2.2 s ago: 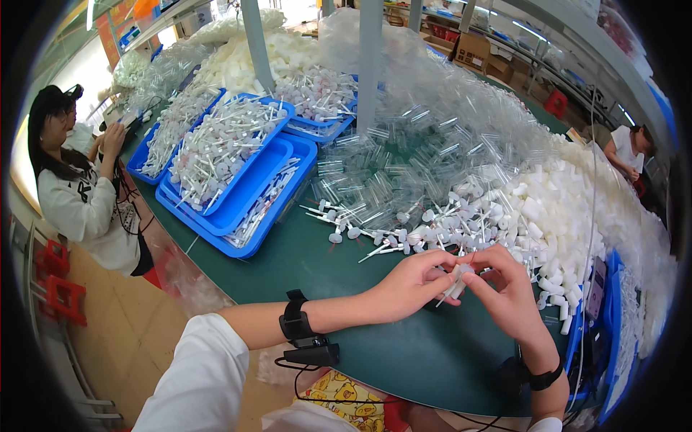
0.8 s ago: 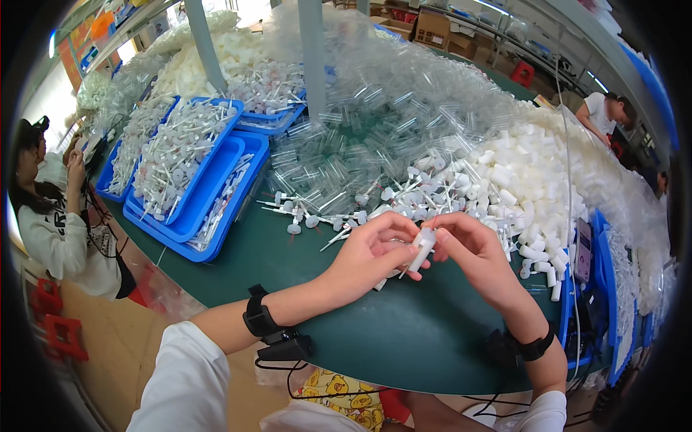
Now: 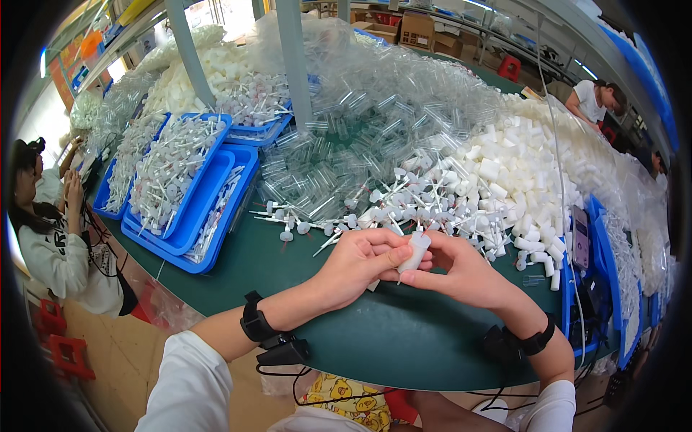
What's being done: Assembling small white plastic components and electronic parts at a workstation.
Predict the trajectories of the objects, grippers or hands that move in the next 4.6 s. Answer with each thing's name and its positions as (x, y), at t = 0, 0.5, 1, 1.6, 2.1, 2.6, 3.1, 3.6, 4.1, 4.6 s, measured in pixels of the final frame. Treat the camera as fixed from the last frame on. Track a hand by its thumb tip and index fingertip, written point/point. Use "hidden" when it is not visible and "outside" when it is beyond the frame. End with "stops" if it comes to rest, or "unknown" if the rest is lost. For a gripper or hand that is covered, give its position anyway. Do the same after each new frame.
white cylindrical component in clear sleeve with grey cap: (414, 253) (424, 235) (439, 223) (434, 226) (432, 227) (429, 229) (430, 227) (432, 225) (445, 215) (446, 227)
left hand: (406, 248)/(416, 249) (395, 228)/(394, 236) (352, 209)/(338, 195) (342, 204)/(328, 188) (337, 204)/(326, 190) (335, 205)/(327, 192) (335, 205)/(325, 194) (333, 196)/(329, 195) (361, 204)/(362, 204) (406, 251)/(415, 249)
right hand: (407, 272)/(404, 255) (416, 246)/(407, 243) (428, 230)/(415, 230) (423, 237)/(412, 236) (420, 239)/(411, 237) (418, 241)/(409, 239) (418, 242)/(410, 240) (422, 239)/(413, 236) (431, 229)/(422, 221) (436, 239)/(432, 212)

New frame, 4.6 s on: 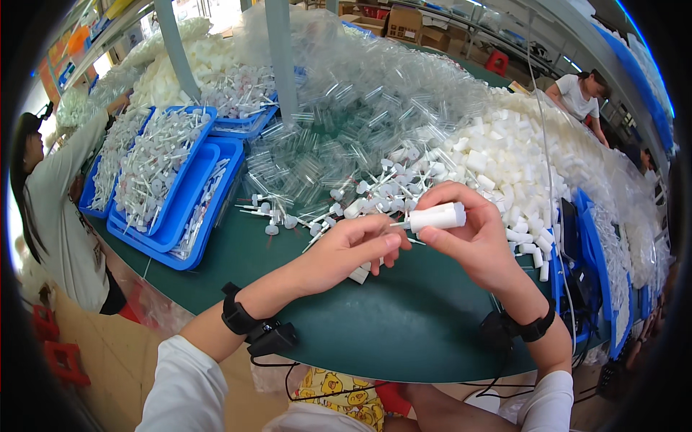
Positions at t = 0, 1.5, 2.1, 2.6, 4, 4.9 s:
white cylindrical component in clear sleeve with grey cap: (436, 218) (418, 243) (415, 247) (411, 239) (399, 251) (382, 247)
left hand: (395, 243)/(404, 242) (400, 262)/(408, 241) (401, 271)/(408, 247) (404, 252)/(414, 236) (401, 243)/(417, 242) (377, 213)/(394, 261)
right hand: (426, 231)/(421, 204) (414, 256)/(406, 235) (410, 267)/(402, 240) (422, 255)/(417, 224) (400, 262)/(390, 240) (393, 217)/(392, 263)

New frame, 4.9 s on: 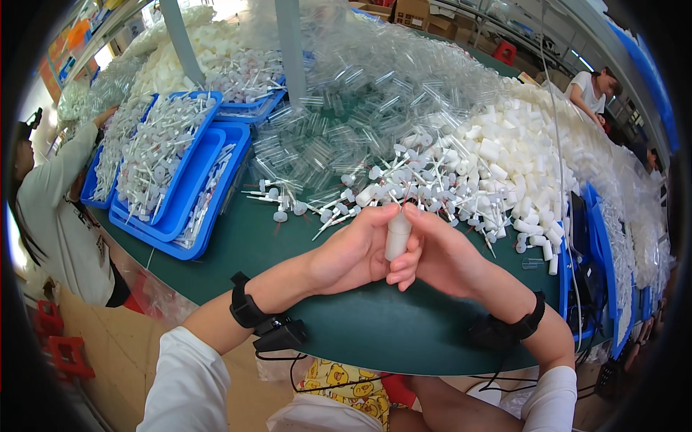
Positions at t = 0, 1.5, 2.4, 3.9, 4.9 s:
white cylindrical component in clear sleeve with grey cap: (397, 235) (404, 239) (391, 250) (407, 244) (400, 250)
left hand: (393, 199)/(410, 249) (395, 212)/(421, 233) (396, 215)/(404, 262) (393, 227)/(426, 243) (410, 251)/(410, 275)
right hand: (409, 204)/(406, 252) (426, 203)/(408, 234) (404, 226)/(404, 267) (424, 206)/(431, 265) (401, 245)/(360, 250)

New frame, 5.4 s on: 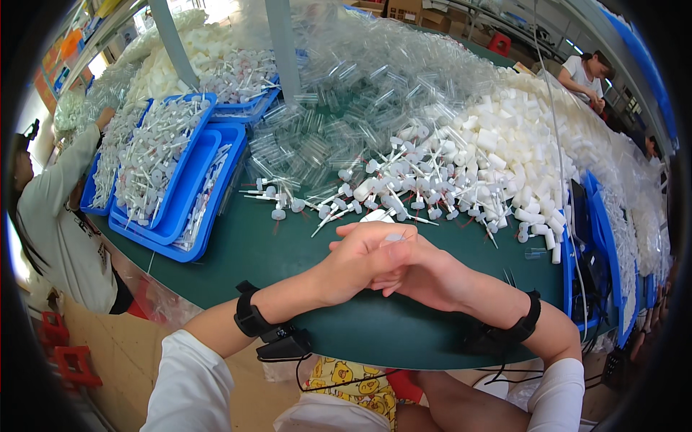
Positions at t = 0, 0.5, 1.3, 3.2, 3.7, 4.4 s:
white cylindrical component in clear sleeve with grey cap: (394, 242) (399, 246) (400, 244) (412, 232) (437, 253) (445, 275)
left hand: (403, 243)/(404, 270) (414, 238)/(405, 271) (418, 242)/(413, 269) (409, 225)/(429, 221) (433, 258)/(443, 236) (434, 296)/(449, 257)
right hand: (383, 243)/(357, 252) (393, 245)/(356, 237) (397, 246)/(361, 236) (496, 195)/(483, 219) (517, 293)/(527, 286) (510, 306)/(517, 284)

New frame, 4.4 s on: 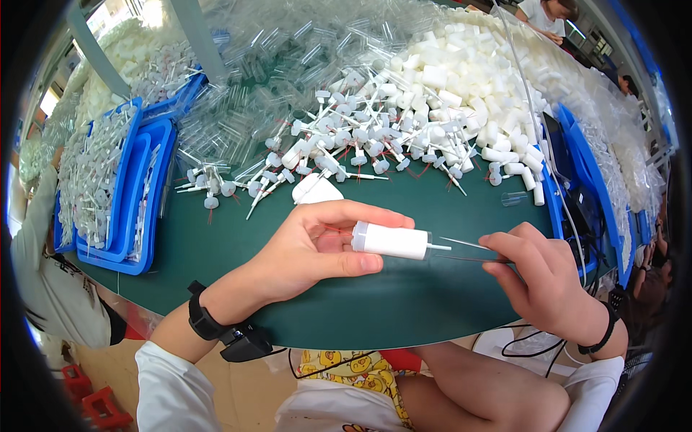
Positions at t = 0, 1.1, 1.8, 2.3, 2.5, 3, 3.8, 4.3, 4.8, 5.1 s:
white cylindrical component in clear sleeve with grey cap: (391, 241) (395, 253) (398, 247) (410, 240) (410, 238) (366, 179) (399, 214) (409, 231) (409, 240) (409, 244)
metal tweezers: (489, 254) (471, 265) (475, 261) (466, 267) (467, 265) (466, 259) (486, 253) (487, 250) (484, 258) (483, 255)
left hand: (379, 270)/(394, 218) (386, 287)/(404, 235) (392, 283)/(411, 223) (376, 248)/(396, 210) (375, 244)/(391, 209) (330, 181)/(344, 144) (363, 216)/(378, 181) (374, 241)/(390, 205) (373, 252)/(387, 211) (374, 260)/(383, 225)
right hand: (488, 267)/(492, 240) (468, 274)/(473, 249) (461, 274)/(463, 254) (467, 264)/(453, 275) (467, 264)/(453, 273) (475, 262)/(457, 275) (483, 261)/(486, 239) (482, 257)/(483, 234) (481, 264)/(478, 245) (478, 262)/(474, 243)

